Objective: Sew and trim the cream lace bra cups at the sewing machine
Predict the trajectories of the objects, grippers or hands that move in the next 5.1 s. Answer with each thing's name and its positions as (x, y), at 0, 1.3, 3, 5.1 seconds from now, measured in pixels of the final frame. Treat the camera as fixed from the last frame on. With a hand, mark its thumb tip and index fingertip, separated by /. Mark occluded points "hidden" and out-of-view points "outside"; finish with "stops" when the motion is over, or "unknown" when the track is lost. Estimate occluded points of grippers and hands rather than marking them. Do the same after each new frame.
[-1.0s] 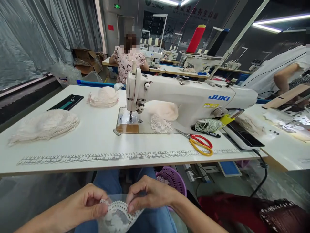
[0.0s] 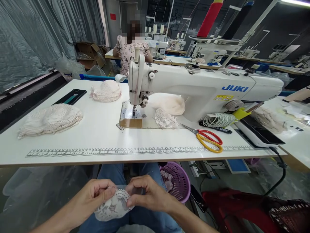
cream lace bra cup: (114, 205) (123, 181) (138, 115) (135, 165)
left hand: (119, 187)/(118, 204) (106, 190)/(109, 182) (134, 115)/(138, 116) (128, 160)/(128, 169)
right hand: (125, 204)/(124, 202) (138, 199)/(137, 189) unknown

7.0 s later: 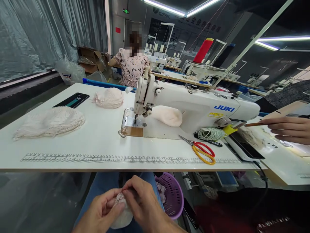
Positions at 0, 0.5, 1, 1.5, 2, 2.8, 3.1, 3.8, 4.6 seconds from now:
cream lace bra cup: (120, 214) (118, 195) (120, 208) (114, 220) (118, 218) (119, 223) (119, 224) (118, 231) outside
cream lace bra cup: (123, 214) (121, 193) (122, 208) (116, 220) (120, 219) (122, 224) (123, 225) (123, 231) outside
left hand: (126, 200)/(132, 194) (112, 190)/(119, 184) (110, 203)/(111, 186) (119, 202)/(112, 218) (112, 213)/(115, 221) (108, 230)/outside (109, 224)/outside (109, 231)/outside outside
right hand: (126, 190)/(123, 193) (110, 210)/(119, 194) (127, 198)/(126, 207) (123, 210)/(121, 212) (127, 205)/(124, 207) (127, 215)/(133, 210) (131, 212)/(137, 205) (131, 216)/(131, 213) outside/(124, 230)

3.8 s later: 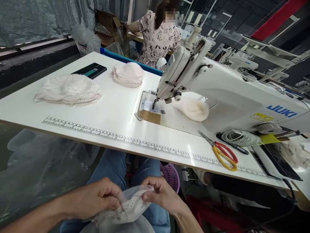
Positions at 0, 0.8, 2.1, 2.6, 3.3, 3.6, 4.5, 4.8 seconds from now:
cream lace bra cup: (128, 207) (124, 215) (127, 213) (127, 214) (126, 214) (126, 216) stops
cream lace bra cup: (131, 206) (126, 215) (129, 212) (129, 214) (127, 214) (128, 216) stops
left hand: (120, 205)/(124, 217) (119, 213)/(119, 219) (116, 223)/(113, 222) (113, 218)/(113, 221) (116, 219)/(112, 224) (113, 221)/(112, 227) (119, 228)/(118, 222) (118, 220)/(115, 223)
right hand: (142, 199)/(140, 194) (129, 216)/(133, 207) (133, 223)/(138, 210) (135, 225)/(137, 215) outside/(137, 206) outside/(137, 215) (130, 221)/(128, 211) outside/(130, 211)

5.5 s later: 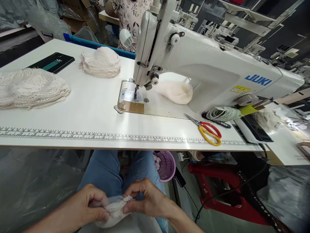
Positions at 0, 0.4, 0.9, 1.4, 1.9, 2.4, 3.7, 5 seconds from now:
left hand: (111, 213)/(101, 223) (114, 210)/(106, 218) (115, 200)/(95, 213) (109, 221)/(109, 216) (100, 223)/(106, 217) (104, 215)/(104, 225) (113, 190)/(110, 215) (101, 218)/(104, 217)
right hand: (120, 216)/(121, 205) (122, 212)/(122, 204) (129, 205)/(126, 203) (123, 211)/(124, 203) (123, 218)/(126, 205) (127, 213)/(129, 202) (119, 204)/(126, 194) (121, 222)/(127, 201)

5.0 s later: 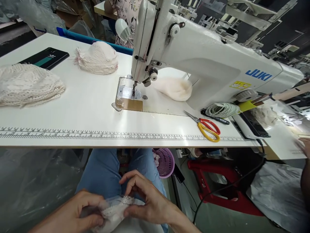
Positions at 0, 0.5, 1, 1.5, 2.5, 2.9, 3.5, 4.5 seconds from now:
cream lace bra cup: (114, 214) (116, 215) (111, 210) (104, 195) (104, 197) (109, 198) (112, 197) (120, 206)
cream lace bra cup: (116, 213) (117, 214) (113, 209) (130, 168) (154, 109) stops
left hand: (101, 216)/(104, 215) (115, 208)/(113, 213) (116, 196)/(114, 212) (102, 171)/(101, 184) (101, 182)/(103, 170) (107, 179)/(105, 197) (113, 187)/(114, 194) (123, 200)/(121, 209)
right hand: (121, 221)/(127, 199) (121, 216)/(123, 203) (119, 214)/(122, 216) unknown

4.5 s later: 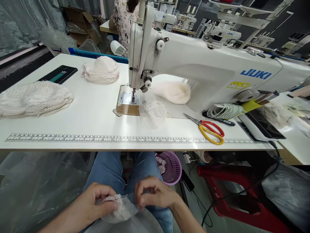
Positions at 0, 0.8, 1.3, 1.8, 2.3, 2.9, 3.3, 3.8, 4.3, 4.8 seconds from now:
cream lace bra cup: (119, 208) (121, 213) (122, 222) (123, 217) (126, 206) (124, 207) (125, 207) (125, 194) (126, 194) (126, 200)
left hand: (122, 202)/(120, 211) (122, 204)/(129, 185) (124, 206)/(127, 176) (127, 206)/(127, 204) (136, 198)/(132, 201) (133, 200)/(133, 191) (137, 198)/(133, 203) (130, 181)/(126, 192) (128, 182)/(131, 183) (131, 189)/(124, 195)
right hand: (137, 199)/(138, 203) (122, 197)/(121, 196) (121, 196)/(123, 197) (130, 189)/(131, 196) (146, 193)/(144, 194) (155, 177)/(151, 181) (136, 210)/(132, 206) (167, 186)/(162, 190) (131, 208)/(136, 197) (137, 222)/(141, 203)

